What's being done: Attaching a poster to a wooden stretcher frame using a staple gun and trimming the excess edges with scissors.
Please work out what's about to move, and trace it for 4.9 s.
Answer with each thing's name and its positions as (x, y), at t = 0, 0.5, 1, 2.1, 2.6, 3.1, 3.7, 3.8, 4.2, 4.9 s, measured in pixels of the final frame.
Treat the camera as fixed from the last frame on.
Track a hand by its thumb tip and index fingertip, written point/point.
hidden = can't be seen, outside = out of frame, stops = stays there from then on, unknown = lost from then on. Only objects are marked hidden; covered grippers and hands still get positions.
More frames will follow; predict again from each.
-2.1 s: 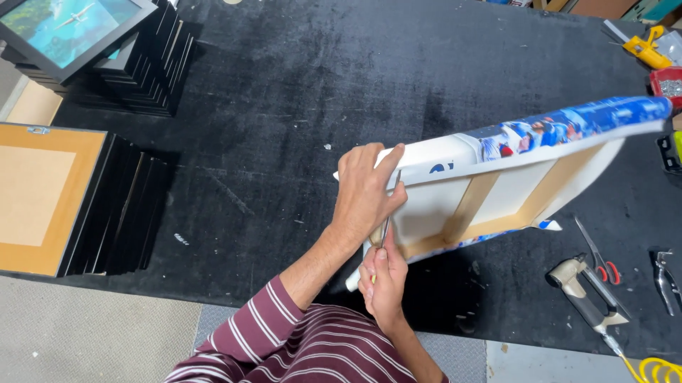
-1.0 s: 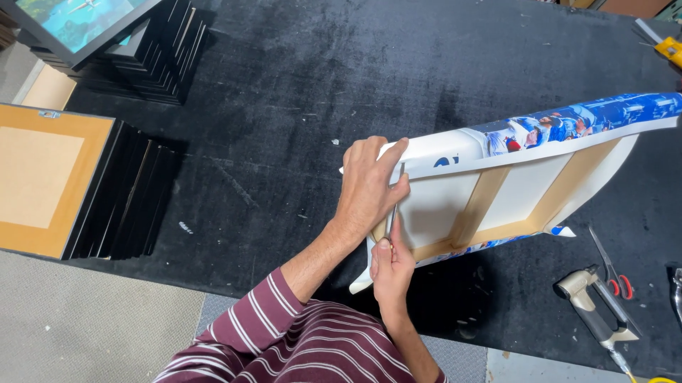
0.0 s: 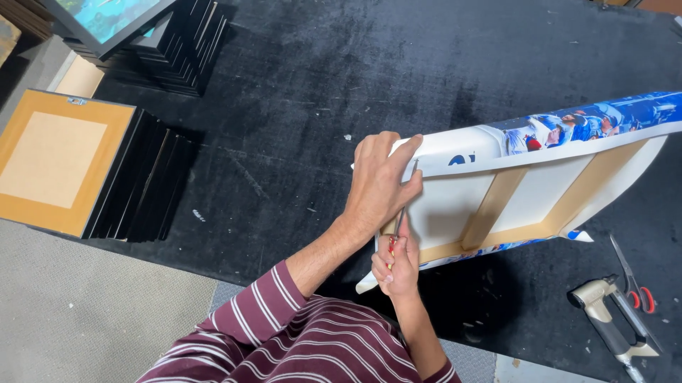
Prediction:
baseball poster on wooden stretcher frame: (520, 183) (531, 186) (537, 205) (557, 203) (560, 199) (605, 206) (531, 214) (557, 222) (554, 213) (507, 186)
orange-handled screwdriver: (400, 218) (395, 217) (503, 289) outside stops
left hand: (416, 172)/(417, 139) (415, 171)/(411, 141) (429, 176)/(433, 143) outside/(681, 161) outside (673, 178)/(665, 157) (549, 193)/(548, 153) (584, 198)/(581, 158) (643, 197)/(614, 162) outside/(664, 139)
right hand: (405, 238)/(404, 210) (395, 240)/(403, 215) (485, 321)/(494, 302) unknown

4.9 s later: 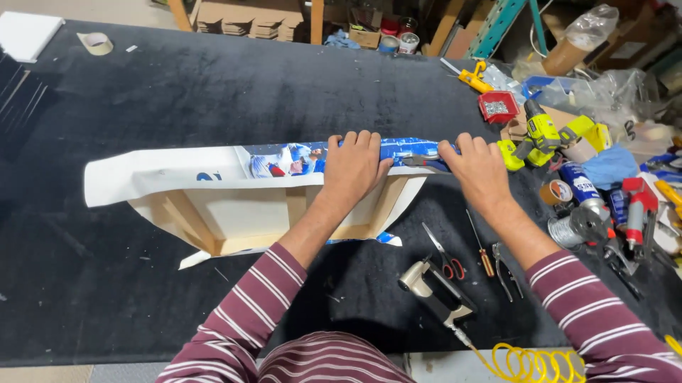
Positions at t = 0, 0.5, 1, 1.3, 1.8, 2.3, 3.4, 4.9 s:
baseball poster on wooden stretcher frame: (279, 191) (272, 187) (308, 194) (339, 195) (325, 188) (283, 195) (283, 192) (366, 217)
blue-handled cutting pliers: (426, 162) (429, 172) outside outside (494, 375) (372, 212) (326, 173) outside
left hand: (390, 160)/(377, 137) (391, 158)/(374, 135) (373, 171)/(362, 156) (361, 166)/(344, 156) (349, 171)/(339, 148) (290, 183)/(280, 156) (283, 167)/(274, 143) (404, 195)/(404, 166)
right hand: (458, 157)/(447, 148) (460, 191)/(449, 169) outside outside (479, 368)/(487, 361) (390, 221)/(390, 199) (354, 166)/(348, 161) outside

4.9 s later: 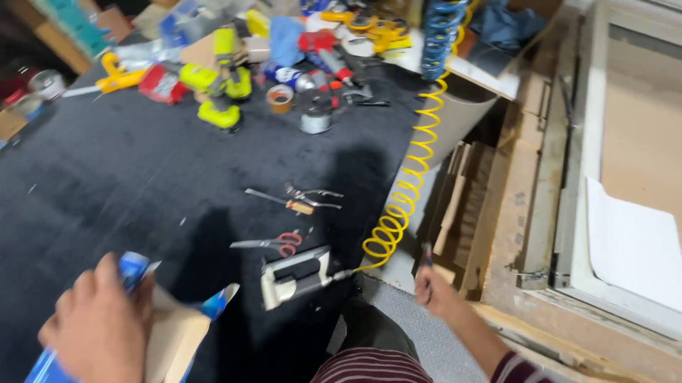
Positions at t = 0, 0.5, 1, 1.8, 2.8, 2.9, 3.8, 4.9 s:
baseball poster on wooden stretcher frame: (144, 340) outside outside outside outside outside outside (143, 344)
blue-handled cutting pliers: (427, 264) (455, 158) (362, 218) outside outside outside (329, 362) (410, 223)
right hand: (416, 284)/(425, 280) (446, 161)/(452, 161) (351, 242)/(354, 231) outside outside outside outside/(330, 374) (403, 218)/(405, 219)

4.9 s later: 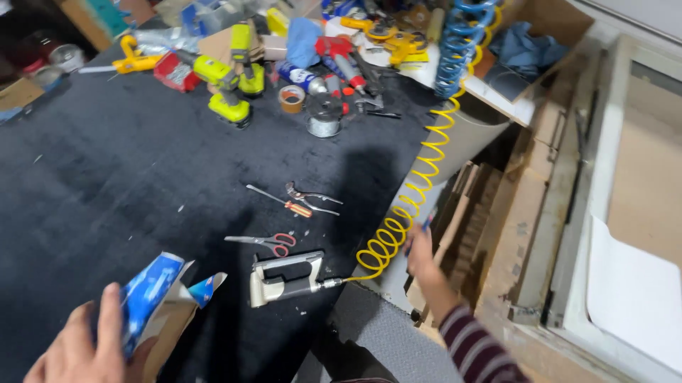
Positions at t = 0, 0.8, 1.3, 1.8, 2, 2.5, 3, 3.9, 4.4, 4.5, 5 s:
baseball poster on wooden stretcher frame: (144, 324) outside outside outside outside outside outside outside outside outside outside
blue-handled cutting pliers: (420, 234) (243, 270) (259, 213) (272, 167) (268, 166) (274, 174) stops
red and black handled scissors: (266, 242) (266, 242) (266, 242) (266, 242) (266, 242) (259, 239) (265, 233) (348, 376) stops
left hand: (153, 341)/(111, 288) outside outside outside outside outside outside (334, 378)/(332, 375) stops
right hand: (413, 228)/(415, 230) (246, 287)/(244, 273) (269, 195)/(271, 184) (282, 177)/(281, 163) (279, 175)/(274, 161) (278, 227)/(268, 220) (284, 223)/(275, 211) (359, 359)/(354, 352) (359, 363)/(352, 360) stops

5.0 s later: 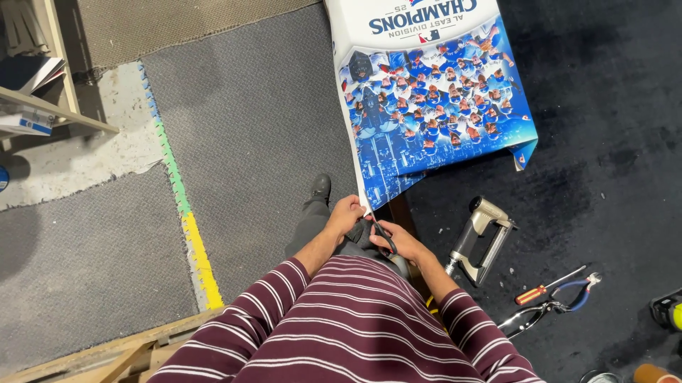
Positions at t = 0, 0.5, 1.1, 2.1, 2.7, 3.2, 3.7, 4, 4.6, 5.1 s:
baseball poster on wooden stretcher frame: (429, 83) (429, 81) (425, 77) (426, 74) (419, 70) (417, 70) (410, 66) (410, 66) (406, 64) (406, 61)
red and black handled scissors: (379, 229) (374, 232) (367, 228) (365, 214) (350, 200) (345, 189) (342, 180) (342, 180) (350, 165) (346, 156)
right hand: (368, 238)/(371, 236) (360, 243)/(371, 246) (356, 234)/(366, 242) (355, 218)/(364, 228) (346, 206)/(357, 223) (347, 202)/(357, 218) (344, 191)/(357, 208) (343, 188)/(359, 205) (349, 168)/(362, 184) (349, 162)/(363, 176)

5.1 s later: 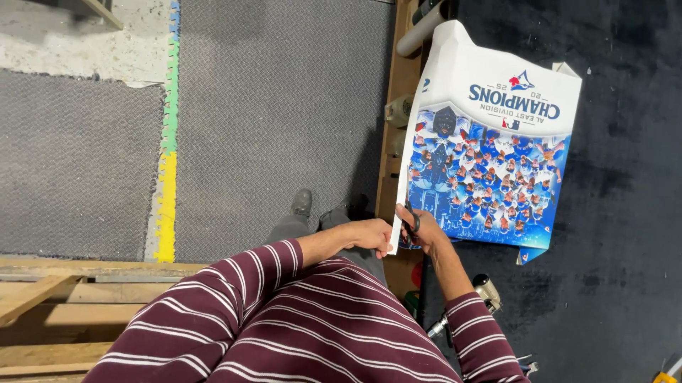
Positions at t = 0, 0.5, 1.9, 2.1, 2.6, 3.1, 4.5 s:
red and black handled scissors: (410, 212) (410, 206) (410, 200) (411, 200) (418, 180) (418, 159) (426, 120)
left hand: (390, 250)/(388, 249) (389, 250)/(388, 249) (398, 187)/(395, 195) (398, 187)/(396, 195) (405, 183)/(405, 191) (407, 179)/(406, 181) (400, 180)/(394, 188)
right hand: (397, 206)/(400, 222) (394, 196)/(397, 213) (397, 189)/(399, 211) (397, 188)/(401, 210) (403, 168)/(406, 188) (404, 146)/(408, 167) (412, 106)/(414, 129)

